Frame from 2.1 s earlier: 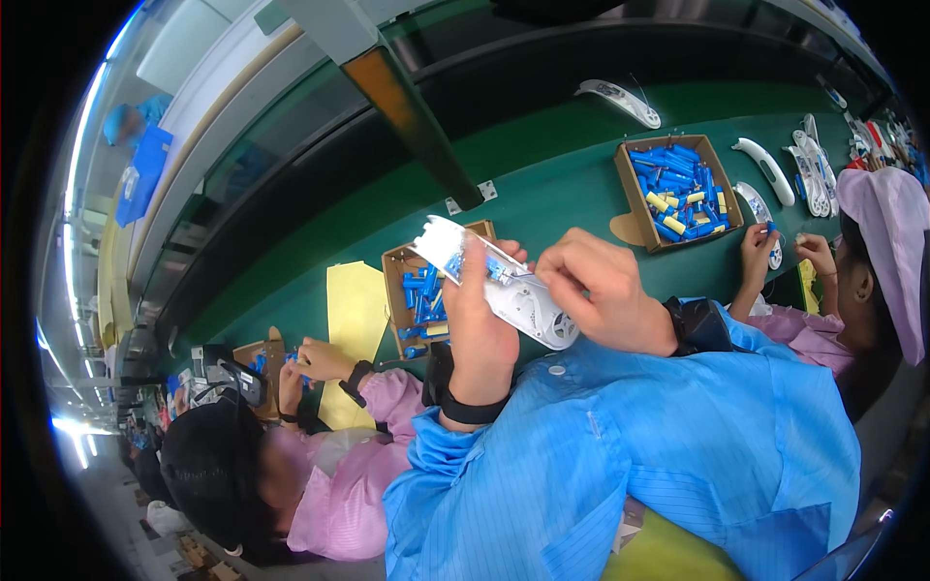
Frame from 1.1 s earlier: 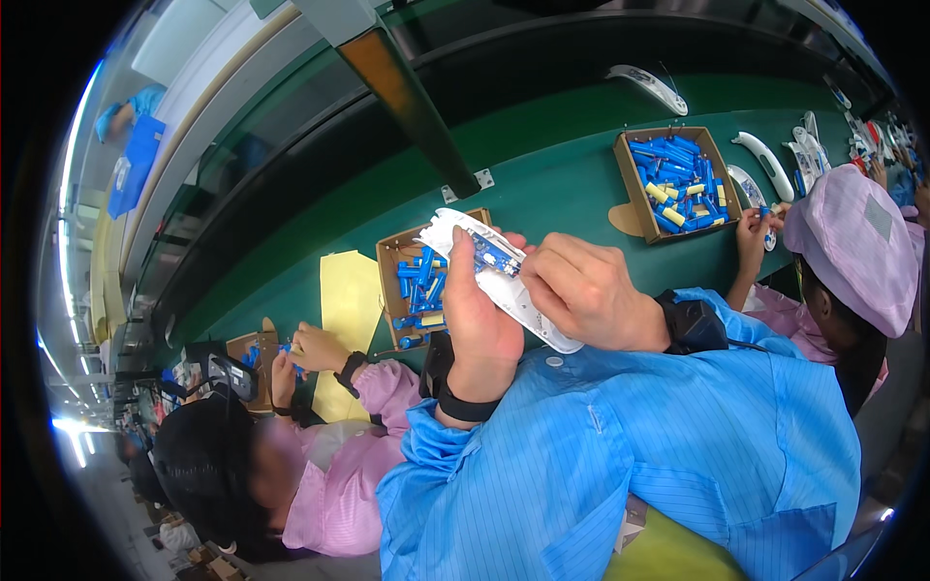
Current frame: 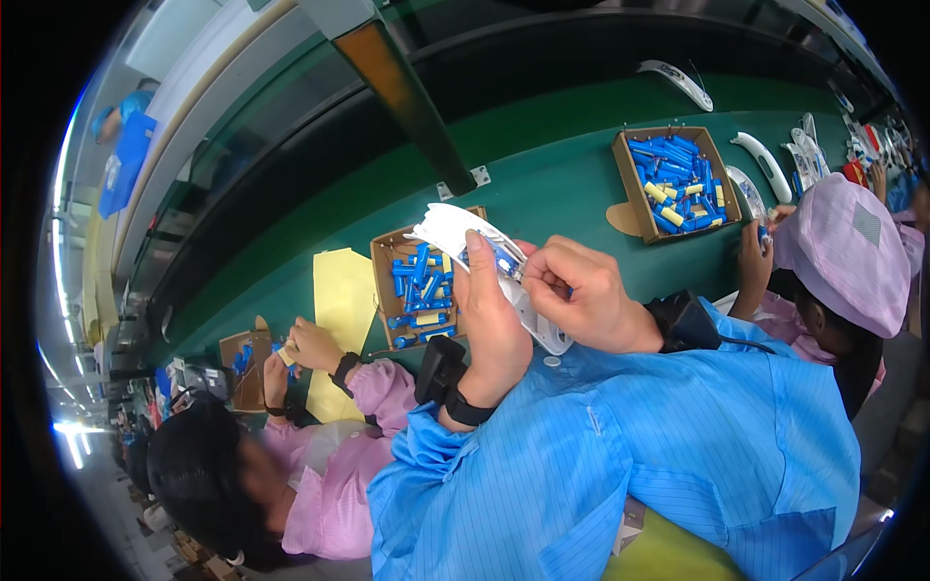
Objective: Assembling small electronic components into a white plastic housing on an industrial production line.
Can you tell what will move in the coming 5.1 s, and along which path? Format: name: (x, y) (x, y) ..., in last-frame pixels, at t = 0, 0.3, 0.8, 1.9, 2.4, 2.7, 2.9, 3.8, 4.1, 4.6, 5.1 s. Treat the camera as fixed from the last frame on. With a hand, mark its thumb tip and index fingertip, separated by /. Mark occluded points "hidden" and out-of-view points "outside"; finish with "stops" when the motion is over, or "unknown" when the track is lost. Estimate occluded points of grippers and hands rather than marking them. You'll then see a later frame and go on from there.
white plastic housing with circuit board: (494, 272) (509, 291) (508, 295) (572, 169) (544, 64) (589, 56) stops
white plastic housing with circuit board: (680, 83) (680, 83) (680, 83) (680, 83) (680, 83) (680, 83) (680, 83) outside (512, 200) (494, 226) (504, 235)
blue battery with yellow pad and wire: hidden hidden hidden (563, 232) (588, 126) (595, 92) (601, 59) (601, 59) (601, 59) hidden hidden
left hand: (464, 238)/(499, 230) (468, 236)/(502, 239) (482, 239)/(502, 233) (506, 228)/(522, 221) (491, 250)/(506, 248) (491, 244)/(505, 244) (480, 248)/(496, 251) (538, 198)/(549, 198) (495, 191)/(536, 181) (469, 209)/(504, 178) (493, 223)/(515, 195)
right hand: (533, 282)/(534, 279) (529, 286)/(536, 280) (538, 287)/(538, 277) (542, 209)/(538, 195) (509, 107)/(517, 96) (557, 76)/(562, 68) (682, 84)/(685, 79) (646, 55)/(646, 48) (517, 194)/(506, 184) (587, 180)/(585, 168) (557, 225)/(553, 213)

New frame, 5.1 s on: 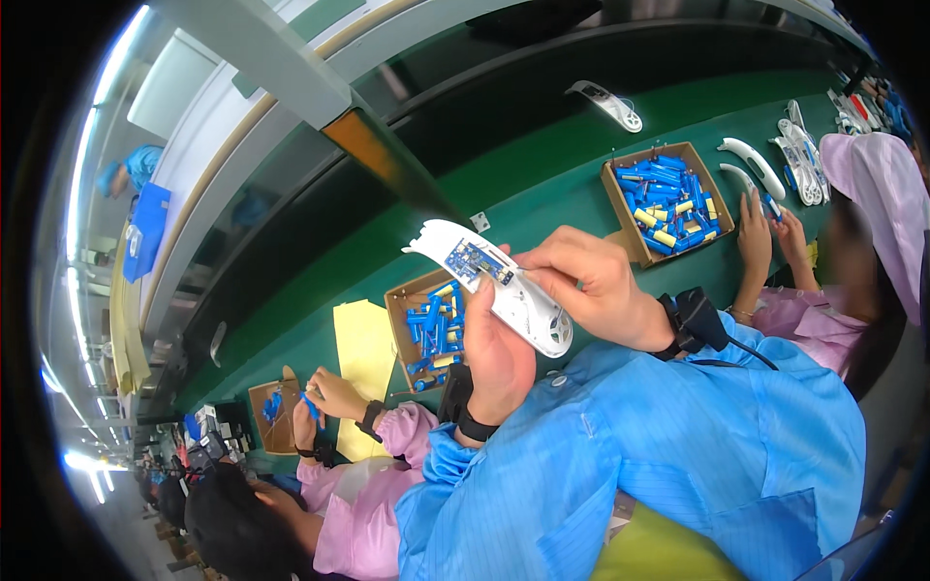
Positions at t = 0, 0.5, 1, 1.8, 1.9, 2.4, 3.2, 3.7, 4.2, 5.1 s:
white plastic housing with circuit board: (498, 285) (485, 300) (488, 298) (489, 300) (486, 302) (505, 311) (506, 307) (511, 309) (510, 308) (524, 308)
left hand: (481, 281)/(501, 250) (436, 295)/(477, 254) unknown
right hand: (539, 275)/(534, 265) (530, 297)/(533, 292) (530, 295)/(533, 291) (523, 291)/(527, 288) (522, 293)/(526, 291) (526, 293)/(527, 283) (544, 297)/(540, 289) (547, 295)/(543, 294) (540, 306)/(531, 279) (551, 309)/(543, 294)

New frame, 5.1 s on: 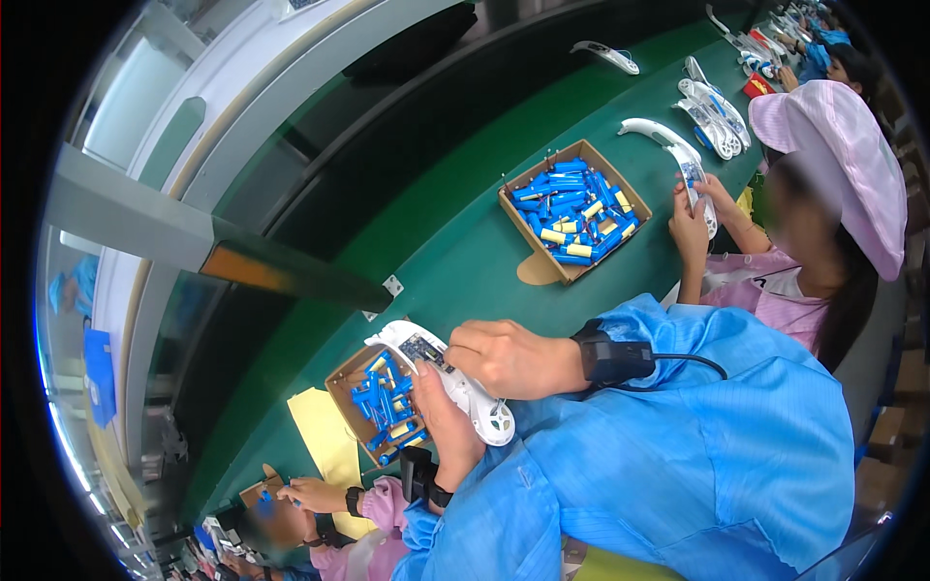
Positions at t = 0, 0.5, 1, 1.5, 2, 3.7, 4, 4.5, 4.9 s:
white plastic housing with circuit board: (445, 379) (431, 375) (435, 374) (452, 370) (401, 398) (412, 387) (413, 389) (414, 389) (421, 387)
blue battery with yellow pad and wire: hidden hidden hidden (487, 360) (463, 351) hidden hidden hidden hidden
left hand: (419, 367)/(442, 348) (384, 373)/(419, 342) (456, 362)/(443, 346) (502, 382)/(483, 357) (428, 380)/(420, 369) (360, 385)/(398, 346) (360, 387)/(396, 352) (361, 387)/(396, 352) (371, 372)/(401, 349)
right hand: (472, 372)/(459, 361) (538, 193)/(538, 185) (552, 166)/(551, 160) (431, 301)/(427, 307) (436, 337)/(429, 332) (449, 386)/(451, 386) (451, 384)/(455, 385) (452, 384)/(448, 383) (457, 380)/(465, 383)

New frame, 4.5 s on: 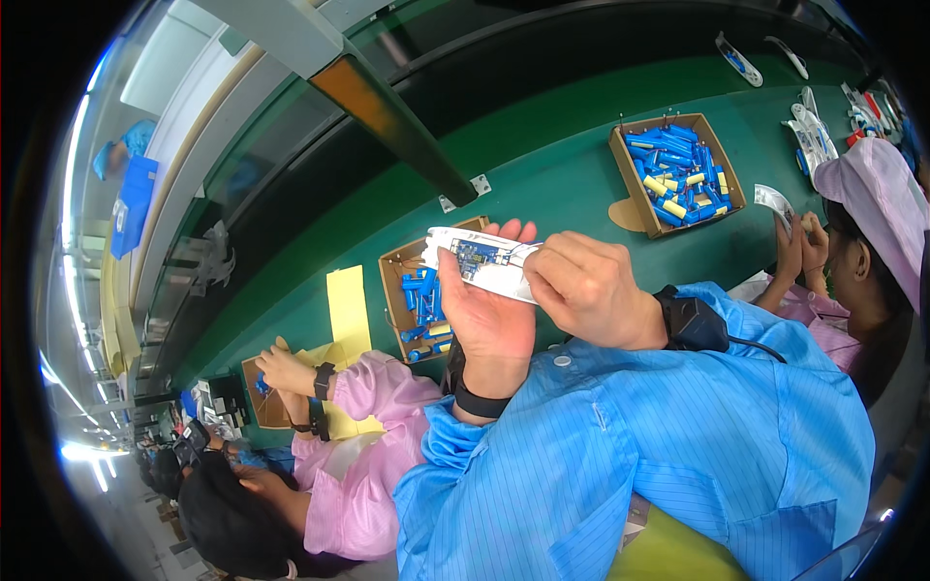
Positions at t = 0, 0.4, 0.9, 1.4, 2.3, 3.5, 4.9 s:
white plastic housing with circuit board: (498, 269) (497, 275) (498, 276) (496, 276) (495, 300) (446, 245) (749, 59)
blue battery with yellow pad and wire: hidden hidden hidden hidden hidden (520, 238) (743, 76)
left hand: (439, 252)/(491, 225) (453, 242)/(495, 226) (477, 238)/(508, 226) (485, 243)/(522, 241) (466, 255)/(508, 249) (441, 241)/(481, 227) (523, 253)/(539, 248)
right hand: (540, 275)/(539, 270) (546, 273)/(556, 276) (542, 264)/(546, 261) (539, 273)/(545, 269) (535, 281)/(536, 272) (524, 286)/(520, 221) (599, 177)/(596, 161)

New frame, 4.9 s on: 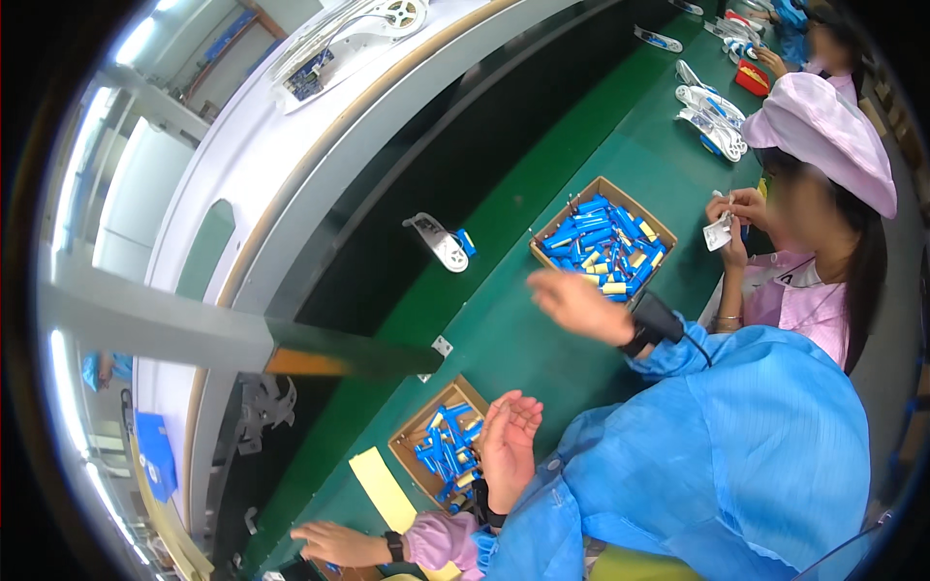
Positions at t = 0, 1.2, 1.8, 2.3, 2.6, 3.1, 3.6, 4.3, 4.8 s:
blue battery with yellow pad and wire: hidden (522, 426) (514, 444) (491, 429) (490, 431) (505, 432) (519, 433) (530, 430) (512, 434)
left hand: (502, 407)/(514, 394) (506, 445)/(487, 417) (490, 441)/(497, 434) (474, 442)/(479, 430) (476, 440)/(480, 435) (525, 420)/(521, 402) (491, 428)/(496, 401) (522, 435)/(527, 408) (516, 438)/(503, 416)
right hand: (540, 299)/(532, 283) (534, 428)/(523, 437) (514, 464)/(494, 458) (509, 456)/(512, 464) (504, 450)/(516, 462) (495, 379)/(484, 401) (494, 417)/(483, 413) (516, 400)/(491, 398) (528, 409)/(517, 404)

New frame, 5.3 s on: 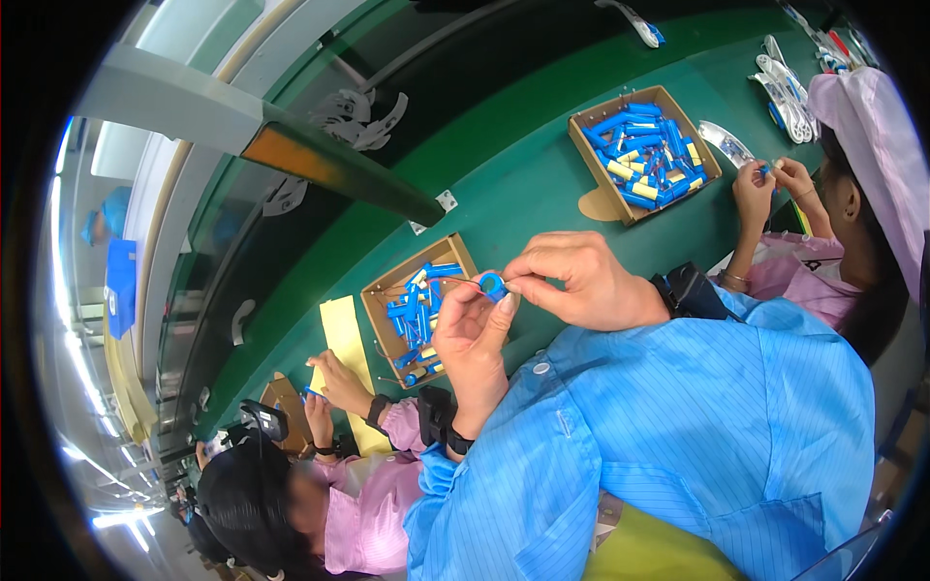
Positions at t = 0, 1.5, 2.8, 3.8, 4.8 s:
blue battery with yellow pad and wire: (494, 288) (509, 287) hidden (535, 279) (563, 253)
left hand: (510, 302)/(486, 278) (512, 296)/(500, 269) (503, 281)/(493, 266) (481, 280)/(503, 291) (412, 237)/(429, 253)
right hand: (520, 283)/(516, 277) (527, 279)/(530, 279) (510, 253)/(511, 256) (517, 272)/(515, 278) (537, 261)/(540, 262)

